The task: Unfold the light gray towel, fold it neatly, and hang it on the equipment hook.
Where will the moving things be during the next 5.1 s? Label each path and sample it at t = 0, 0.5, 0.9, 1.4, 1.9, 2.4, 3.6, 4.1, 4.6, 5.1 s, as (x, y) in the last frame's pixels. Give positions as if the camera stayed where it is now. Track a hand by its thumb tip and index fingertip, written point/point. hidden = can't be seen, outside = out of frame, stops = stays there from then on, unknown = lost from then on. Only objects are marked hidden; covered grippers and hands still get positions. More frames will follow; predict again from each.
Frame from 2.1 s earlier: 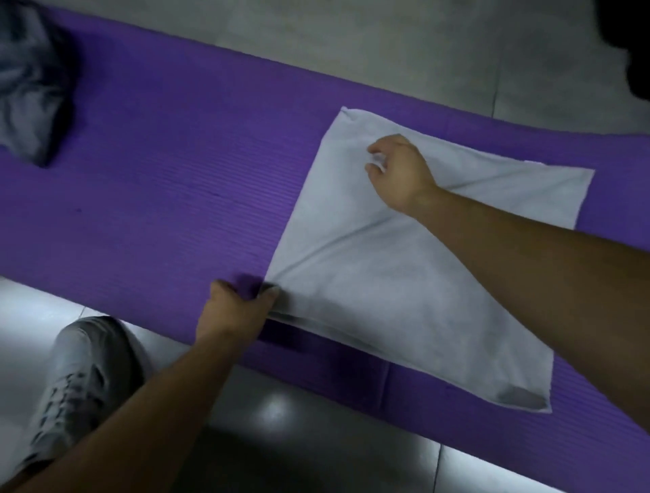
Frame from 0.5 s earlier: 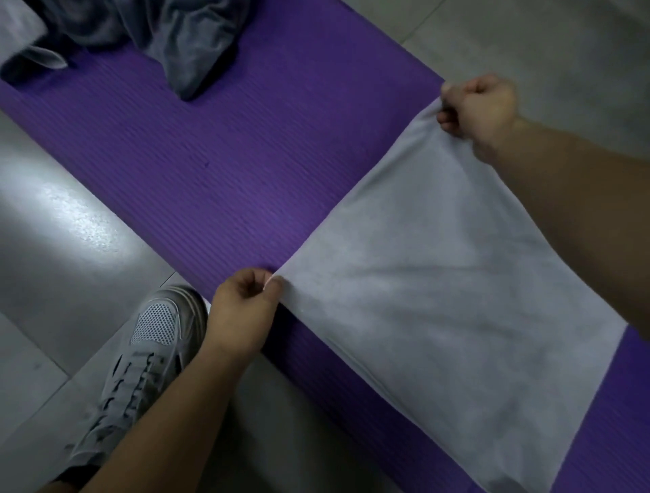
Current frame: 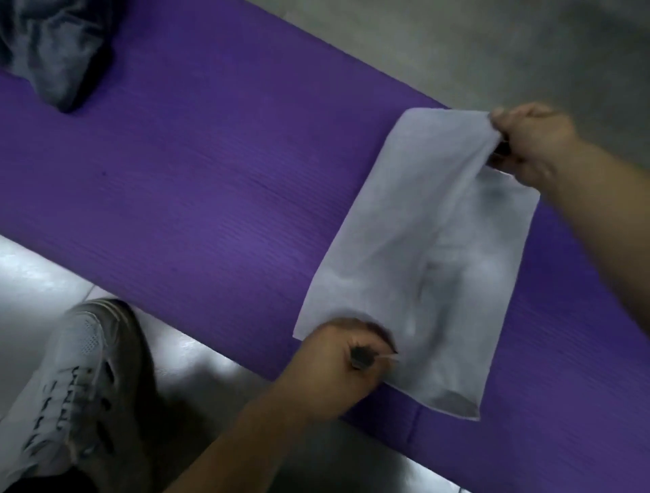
light gray towel: (421, 249) (448, 261) (446, 272) (450, 274) (446, 278) (452, 275) (383, 229) (406, 237) (413, 242) (408, 240)
left hand: (391, 360)/(392, 364) (487, 419)/(469, 415) (445, 363)/(443, 330) (364, 348)/(354, 354) (351, 340)/(338, 346) (389, 343)/(367, 289) (328, 294)/(323, 295) (406, 351)/(402, 336) (417, 327)/(400, 268) (419, 323)/(399, 267)
right hand: (487, 113)/(504, 120) (559, 193)/(542, 175) (487, 226)/(491, 202) (408, 279)/(410, 252) (406, 272)/(408, 241) (406, 202)/(413, 168) (400, 91)/(394, 105) (444, 173)/(453, 160) (392, 198)/(400, 162) (397, 171)/(424, 130)

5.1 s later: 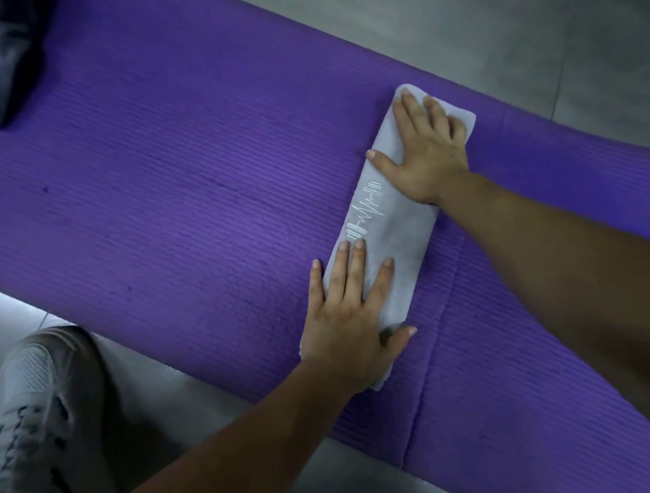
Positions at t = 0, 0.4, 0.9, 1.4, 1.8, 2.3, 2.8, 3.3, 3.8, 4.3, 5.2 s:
light gray towel: (391, 229) (391, 235) (405, 228) (481, 183) (502, 214) (490, 256) (388, 250) (387, 248) (401, 257) stops
left hand: (409, 323)/(382, 260) (364, 235)/(353, 210) (400, 200)/(387, 208) (460, 112)/(469, 126) (507, 131)/(457, 65) (461, 252)/(451, 194) (399, 171)/(365, 206) (358, 236)/(342, 250) (375, 255)/(366, 257) (379, 262)/(387, 264) (420, 264)/(363, 193)
right hand: (372, 151)/(400, 101) (415, 198)/(428, 178) (430, 218)/(450, 188) (550, 130)/(549, 112) (591, 188)/(578, 99) (531, 270)/(543, 175) (435, 198)/(444, 178) (415, 214)/(446, 158) (415, 221)/(428, 178) (420, 216)/(429, 186) (420, 206)/(421, 179)

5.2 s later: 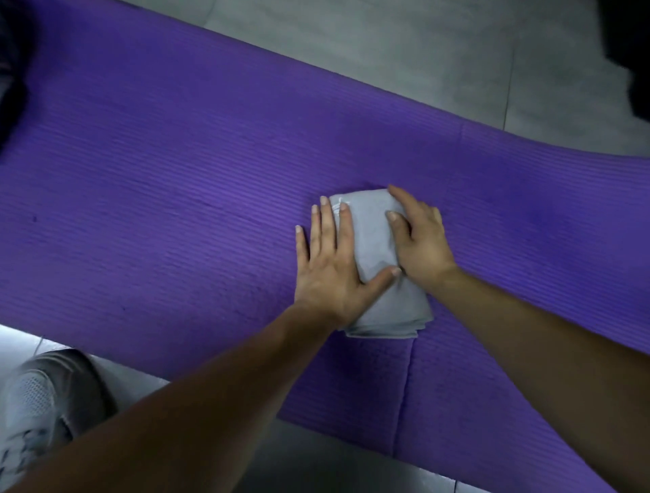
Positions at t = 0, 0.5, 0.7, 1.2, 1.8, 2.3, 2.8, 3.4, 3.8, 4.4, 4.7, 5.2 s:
light gray towel: (378, 259) (374, 248) (360, 215) hidden hidden hidden hidden hidden hidden hidden hidden hidden
left hand: (395, 268)/(340, 205) (343, 207)/(302, 182) (324, 199)/(324, 173) unknown
right hand: (392, 214)/(392, 190) (387, 184)/(397, 158) (389, 161)/(408, 126) unknown

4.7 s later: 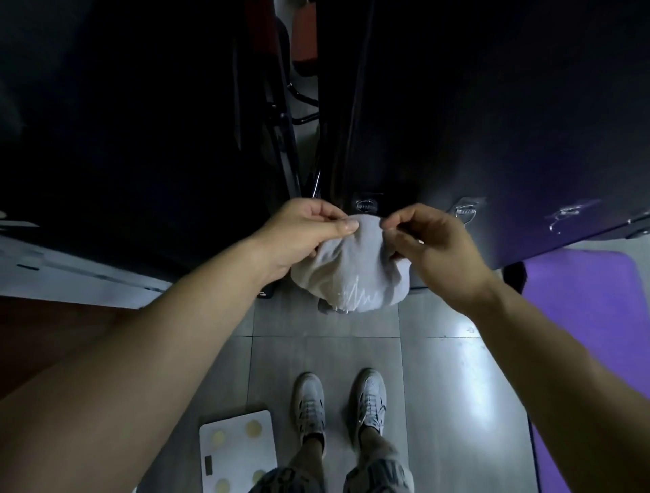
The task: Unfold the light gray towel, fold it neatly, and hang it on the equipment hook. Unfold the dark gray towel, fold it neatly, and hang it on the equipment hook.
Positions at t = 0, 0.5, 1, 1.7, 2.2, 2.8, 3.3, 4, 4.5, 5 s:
light gray towel: (353, 264) (356, 253) (363, 257) (381, 256) (421, 282) hidden hidden hidden hidden hidden
left hand: (355, 226)/(348, 225) (356, 211)/(328, 224) (345, 228)/(350, 216) (374, 245)/(360, 209) (613, 408)/(601, 363) outside outside outside outside outside
right hand: (389, 234)/(384, 231) (382, 237)/(371, 223) (382, 251)/(371, 222) (414, 288)/(409, 263) (568, 481)/(594, 456) outside outside outside outside outside

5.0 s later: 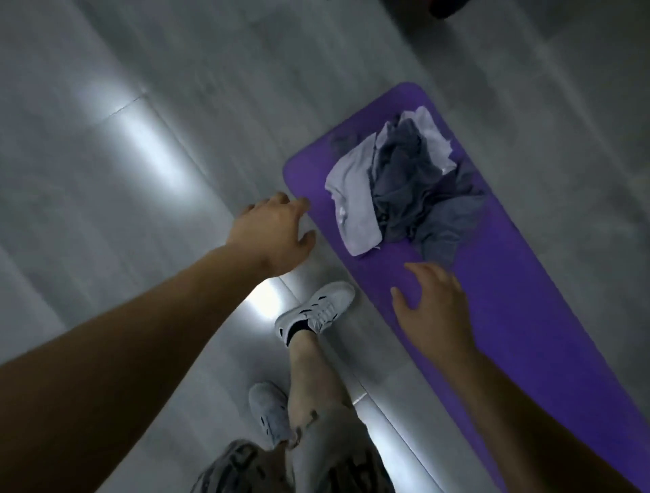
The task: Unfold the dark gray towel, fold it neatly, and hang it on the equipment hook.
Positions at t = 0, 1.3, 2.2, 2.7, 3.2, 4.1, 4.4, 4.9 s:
dark gray towel: (450, 219) (470, 228) outside (641, 469) (547, 406) (553, 402) (561, 402) (565, 401)
left hand: (316, 230)/(308, 203) (472, 228)/(467, 218) outside (648, 470)/(641, 451) (542, 404)/(530, 398) (576, 394)/(565, 367) (578, 387)/(568, 381) (604, 410)/(591, 395)
right hand: (396, 292)/(407, 268) (471, 244)/(483, 236) outside outside (550, 419)/(551, 413) (581, 398)/(577, 395) (597, 405)/(590, 398) (617, 403)/(611, 406)

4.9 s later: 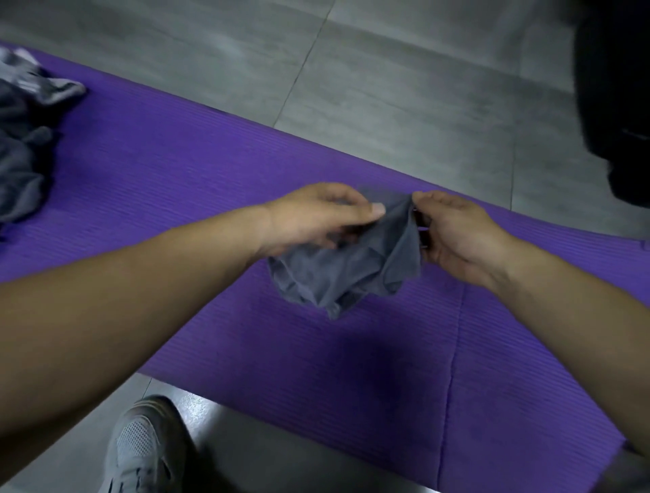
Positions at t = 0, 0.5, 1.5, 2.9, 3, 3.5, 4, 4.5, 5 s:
dark gray towel: (350, 256) (345, 244) (343, 239) (338, 222) (337, 226) (329, 243) (274, 236) (219, 224) (199, 220)
left hand: (381, 212)/(370, 212) (355, 177)/(351, 177) (378, 177)/(382, 177) (273, 129)/(266, 123) (255, 129)/(249, 127) (217, 164)/(219, 165) (112, 192)/(100, 207) (28, 260)/(28, 275) (58, 265)/(44, 279)
right hand: (409, 194)/(402, 204) (381, 221)/(380, 204) (407, 166)/(417, 171) (393, 222)/(398, 230) (392, 226)/(401, 234) (409, 268)/(408, 263) (362, 169)/(352, 185) (231, 134)/(229, 130) (173, 155)/(198, 143)

